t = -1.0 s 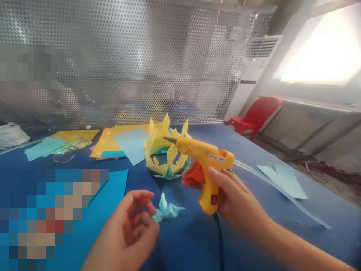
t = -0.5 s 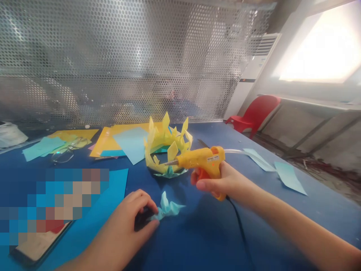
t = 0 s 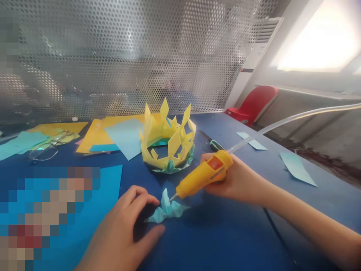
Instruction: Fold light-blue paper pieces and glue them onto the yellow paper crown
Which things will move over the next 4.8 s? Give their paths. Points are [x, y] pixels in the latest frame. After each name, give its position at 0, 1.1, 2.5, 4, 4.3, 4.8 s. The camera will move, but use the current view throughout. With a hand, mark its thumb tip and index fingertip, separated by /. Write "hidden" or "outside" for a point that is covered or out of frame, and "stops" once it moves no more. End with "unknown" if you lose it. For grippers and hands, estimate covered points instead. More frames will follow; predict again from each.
yellow hot glue gun: [206, 174] [200, 184] [200, 185] [204, 181] [204, 180] [205, 177]
folded light-blue paper ornament: [168, 209] [160, 206] stops
left hand: [158, 219]/[159, 210] [151, 214]/[158, 202] [150, 214]/[158, 205] stops
right hand: [204, 187]/[207, 181] [197, 187]/[206, 185] [199, 187]/[206, 186] [203, 183]/[207, 181] [202, 181]/[205, 180] [207, 179]/[208, 178]

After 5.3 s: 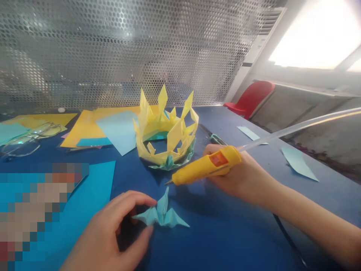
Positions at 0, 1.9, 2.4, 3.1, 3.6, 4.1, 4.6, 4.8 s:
yellow hot glue gun: [208, 166] [224, 135] stops
folded light-blue paper ornament: [162, 214] [147, 201] [143, 195] [126, 192] [140, 211] [163, 235] [168, 234] [158, 230]
yellow paper crown: [166, 137] [166, 137] [166, 137] [168, 147] [174, 152] [174, 152] [174, 152] [172, 160]
left hand: [151, 217]/[156, 208] [143, 210]/[138, 201] [137, 207]/[133, 193] [129, 202]/[117, 193] [132, 224]/[124, 204] [140, 245]/[158, 244] [122, 205]/[152, 172] [124, 161]/[154, 141]

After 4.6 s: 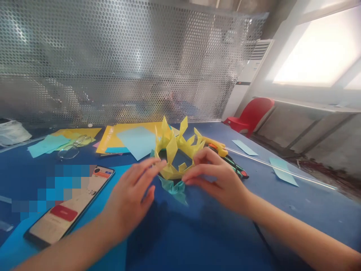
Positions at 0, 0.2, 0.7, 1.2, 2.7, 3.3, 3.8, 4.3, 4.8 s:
folded light-blue paper ornament: [174, 188] [169, 188] [166, 183] [169, 182] [176, 181] [176, 175] [179, 179] [184, 195] [191, 211]
yellow paper crown: [177, 154] [176, 157] [174, 158] [176, 156] [180, 156] [181, 153] [179, 149] [173, 155] [177, 172]
left hand: [149, 182]/[166, 163] [151, 157]/[166, 147] [159, 163]/[163, 154] [163, 184]/[169, 172] [174, 176]/[174, 168] [175, 176]/[174, 167] [178, 182]/[177, 181] [181, 192]/[179, 191] [190, 212]/[184, 204]
right hand: [186, 179]/[183, 181] [177, 176]/[174, 179] [170, 174]/[168, 179] [173, 176]/[170, 178] [178, 169]/[172, 172] [181, 179]/[184, 179] [186, 187]/[188, 178] [186, 227]/[193, 205] [193, 231]/[189, 201]

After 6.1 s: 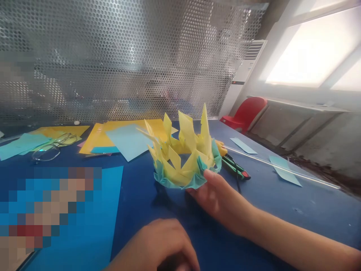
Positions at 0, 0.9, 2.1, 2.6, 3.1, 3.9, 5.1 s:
yellow hot glue gun: [222, 148] [222, 148] [222, 148] [222, 148] [222, 148] [222, 148] [221, 139]
folded light-blue paper ornament: [200, 173] [202, 174] [203, 176] [208, 174] [184, 180] [140, 147] [149, 219]
yellow paper crown: [184, 156] [184, 158] [181, 159] [176, 164] [169, 158] [164, 147] [159, 168]
left hand: [185, 259]/outside [199, 268]/outside [201, 270]/outside outside [195, 226]/[181, 185] [150, 158]/[154, 154] [160, 217]/[156, 219]
right hand: [198, 169]/[184, 156] [201, 157]/[186, 154] [205, 159]/[181, 157] [214, 157]/[182, 166] [189, 185]/[181, 194] [212, 151]/[232, 173] [220, 144]/[219, 142]

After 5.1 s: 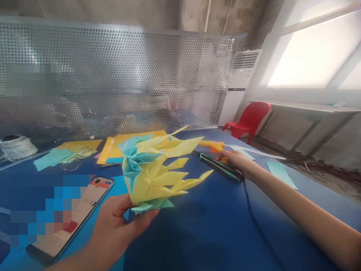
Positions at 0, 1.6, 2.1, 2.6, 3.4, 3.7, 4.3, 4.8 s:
yellow hot glue gun: [214, 148] [200, 186] [197, 188] [197, 186] [199, 188] [199, 187] [201, 187] [203, 186]
yellow paper crown: [159, 172] [150, 171] stops
left hand: [160, 204]/[157, 206] [151, 204]/[157, 192] [152, 204]/[155, 198] [150, 204]/[155, 193] [152, 203]/[155, 195] [151, 202]/[153, 200] [147, 202]/[153, 199] [144, 202]/[148, 201]
right hand: [214, 152]/[214, 151] [199, 189]/[198, 194] [197, 197]/[195, 196] [190, 190]/[199, 193] [197, 194]/[197, 195] [197, 194]/[196, 195] [197, 192]/[200, 195] [197, 191]/[200, 193]

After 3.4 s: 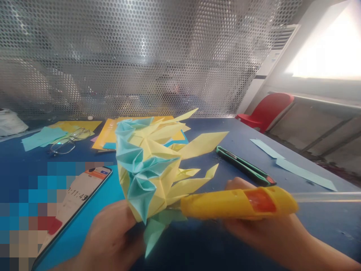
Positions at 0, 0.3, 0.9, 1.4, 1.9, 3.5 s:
yellow hot glue gun: [238, 204] [238, 204] [241, 203] [244, 201] [246, 200] [248, 200]
folded light-blue paper ornament: [159, 225] [158, 225] [157, 222] [155, 220] [154, 219] [151, 215]
left hand: [163, 224]/[168, 209] [161, 220]/[163, 213] [155, 218]/[163, 210] [149, 215]/[155, 210] [157, 218]/[158, 210] [152, 212]/[159, 199]
right hand: [225, 206]/[227, 209] [225, 206]/[228, 210] [225, 204]/[232, 210] [225, 201]/[231, 206] [224, 201]/[234, 206] [226, 197]/[239, 207]

